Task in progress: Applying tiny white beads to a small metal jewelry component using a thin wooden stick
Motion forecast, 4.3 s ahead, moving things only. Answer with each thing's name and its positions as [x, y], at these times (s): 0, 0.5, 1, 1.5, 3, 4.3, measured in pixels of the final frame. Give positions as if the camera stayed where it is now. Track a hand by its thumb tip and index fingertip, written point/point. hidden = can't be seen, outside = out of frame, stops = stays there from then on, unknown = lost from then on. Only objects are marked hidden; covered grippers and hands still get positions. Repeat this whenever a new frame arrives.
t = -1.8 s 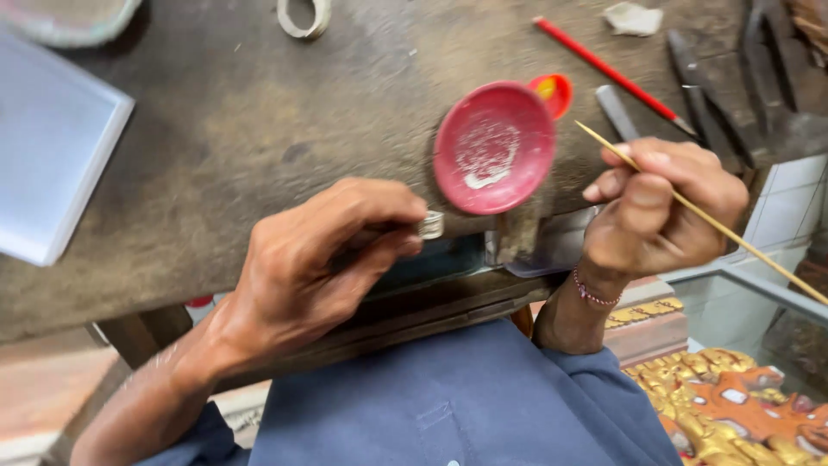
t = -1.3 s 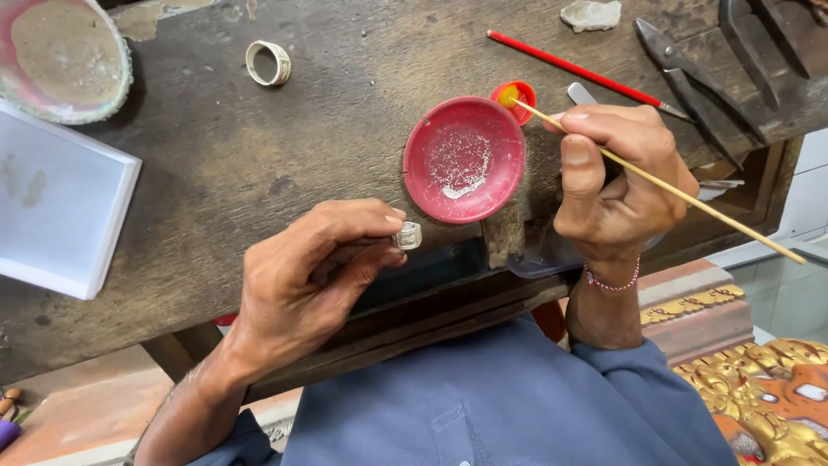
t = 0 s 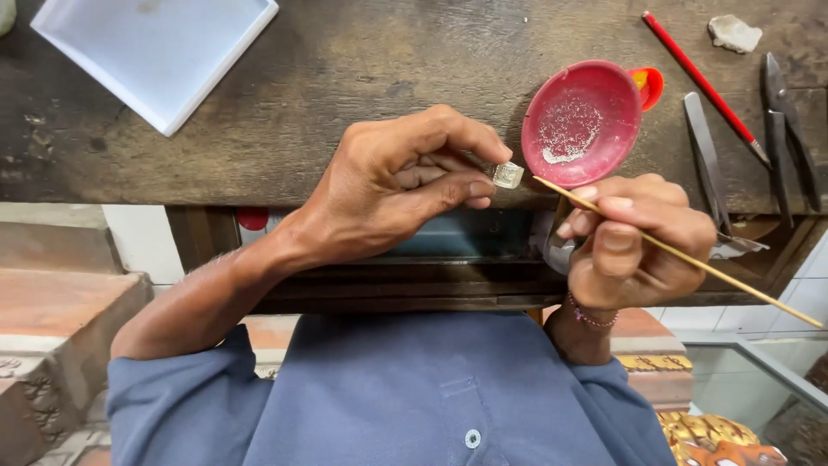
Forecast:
patterned silver ring: [508, 175] [492, 188] [491, 188] [490, 189] [495, 182] [495, 176]
thin wooden stick: [678, 252] [649, 256] [646, 252] [648, 250] [605, 213] [684, 213]
left hand: [488, 191]/[497, 164] [472, 201]/[479, 178] [472, 203]/[482, 176] [473, 202]/[479, 178] [476, 188]/[487, 168] [472, 179]/[487, 167]
right hand: [619, 220]/[623, 209] [586, 222]/[590, 213] [581, 220]/[584, 209] [584, 218]/[585, 207] [599, 150]/[575, 148] [637, 179]/[641, 173]

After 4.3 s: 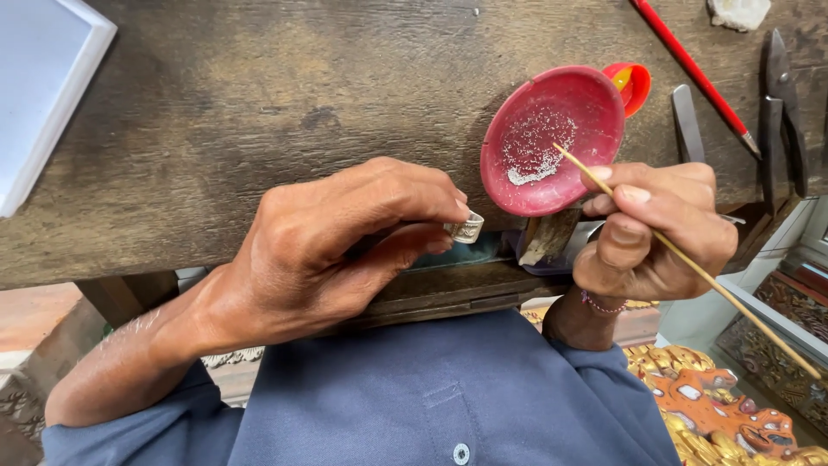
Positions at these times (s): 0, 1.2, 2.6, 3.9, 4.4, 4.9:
thin wooden stick: [686, 259] [672, 251] [671, 251] [587, 252] [671, 258] [668, 211]
right hand: [633, 215]/[637, 201] [608, 208]/[607, 199] [616, 209]/[616, 200] [558, 228]/[547, 190] [662, 268]/[658, 188] [654, 204]/[676, 172]

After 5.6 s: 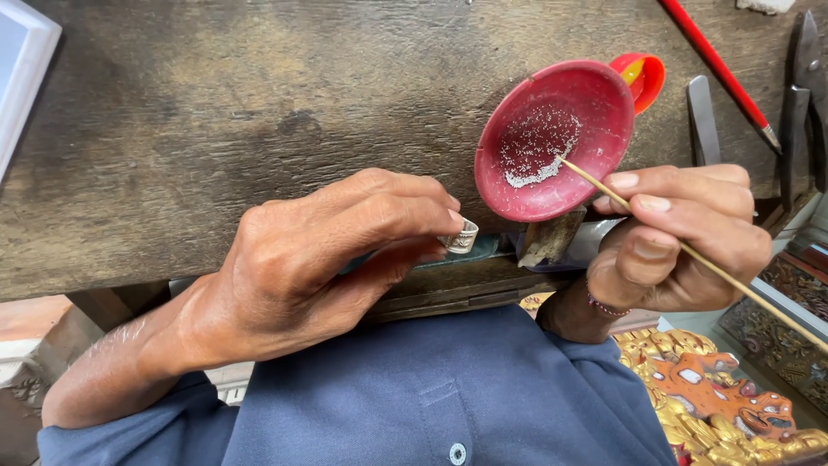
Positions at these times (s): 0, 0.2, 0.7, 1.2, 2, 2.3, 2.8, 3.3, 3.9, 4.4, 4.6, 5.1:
thin wooden stick: [699, 258] [699, 255] [696, 258] [640, 266] [692, 293] [692, 273] [678, 267] [675, 265] [671, 266] [680, 260] [673, 258] [672, 257]
right hand: [661, 229]/[659, 212] [658, 224]/[657, 211] [658, 228]/[658, 211] [625, 241]/[619, 210] [673, 301]/[671, 193] [664, 261]/[651, 211] [636, 240]/[620, 213] [632, 238]/[617, 211] [624, 238]/[609, 213] [643, 239]/[630, 214] [634, 240]/[630, 213] [628, 236]/[616, 208]

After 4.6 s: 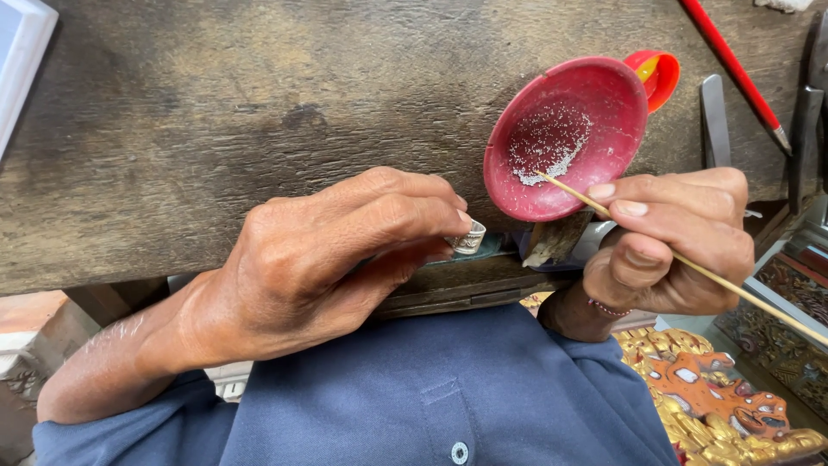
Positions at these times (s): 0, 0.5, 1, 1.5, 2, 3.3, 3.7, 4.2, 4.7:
patterned silver ring: [471, 237] [470, 238] [470, 237] [472, 237] [475, 247] [466, 266] stops
thin wooden stick: [686, 261] [684, 261] [685, 267] [695, 271] [691, 331] [670, 324] stops
left hand: [425, 238]/[460, 231] [428, 239]/[458, 232] [426, 238]/[461, 229] [433, 244]/[460, 231] [449, 253]/[457, 239] [444, 269]/[449, 257] [440, 266]/[450, 257] [441, 263]/[451, 254] [443, 264]/[453, 248]
right hand: [647, 243]/[641, 215] [640, 238]/[627, 210] [639, 246]/[627, 213] [644, 247]/[628, 214] [642, 321]/[632, 271] [610, 289]/[604, 270] stops

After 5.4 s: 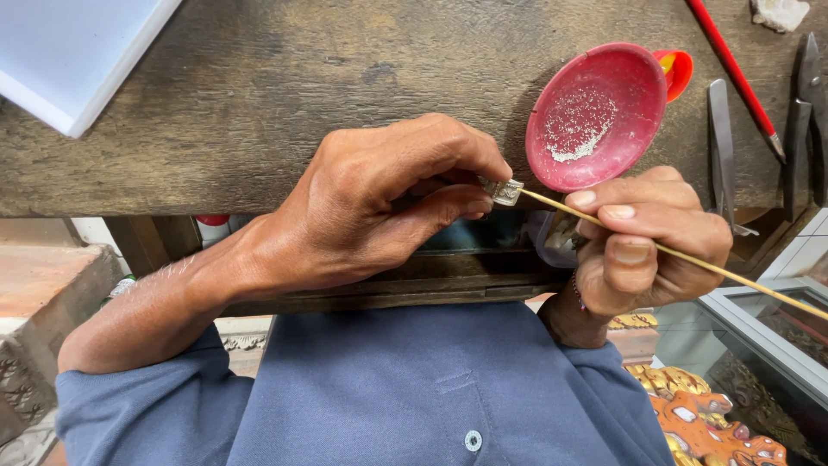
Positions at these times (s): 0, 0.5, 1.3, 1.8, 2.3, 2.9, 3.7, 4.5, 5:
thin wooden stick: [679, 255] [678, 255] [677, 251] [678, 240] [676, 233] [677, 234] [685, 239] [744, 243] outside
right hand: [635, 232]/[629, 221] [636, 230]/[629, 218] [642, 236]/[633, 221] [652, 237]/[634, 214] [649, 230]/[629, 207] [663, 236]/[635, 210] [664, 235]/[643, 209] [728, 230]/[720, 199] [806, 162]/[794, 150]

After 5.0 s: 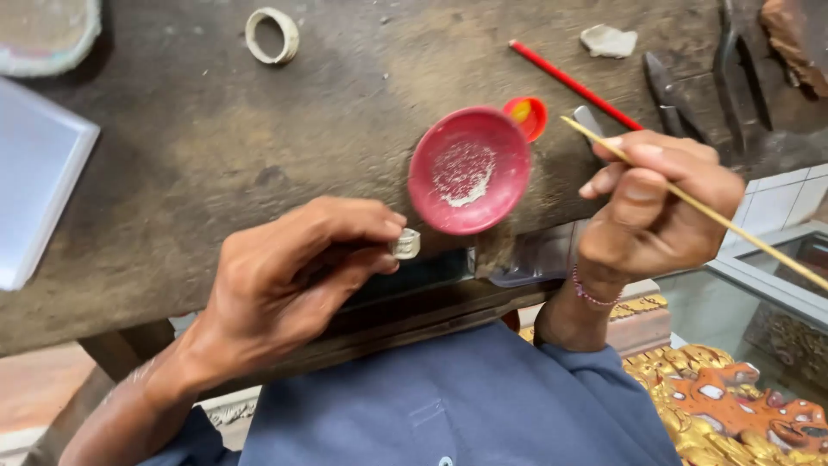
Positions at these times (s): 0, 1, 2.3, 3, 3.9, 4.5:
patterned silver ring: [406, 243] [417, 227] [398, 227] stops
thin wooden stick: [699, 206] [682, 195] [572, 297] [572, 298] [570, 294] [569, 291]
left hand: [391, 260]/[390, 237] [395, 243]/[403, 221] [373, 237]/[378, 218] [379, 239]/[380, 219] stops
right hand: [650, 173]/[654, 155] [602, 141]/[603, 127] [505, 270]/[511, 244] [501, 267]/[507, 244] [507, 268]/[513, 248] [506, 266]/[514, 247]

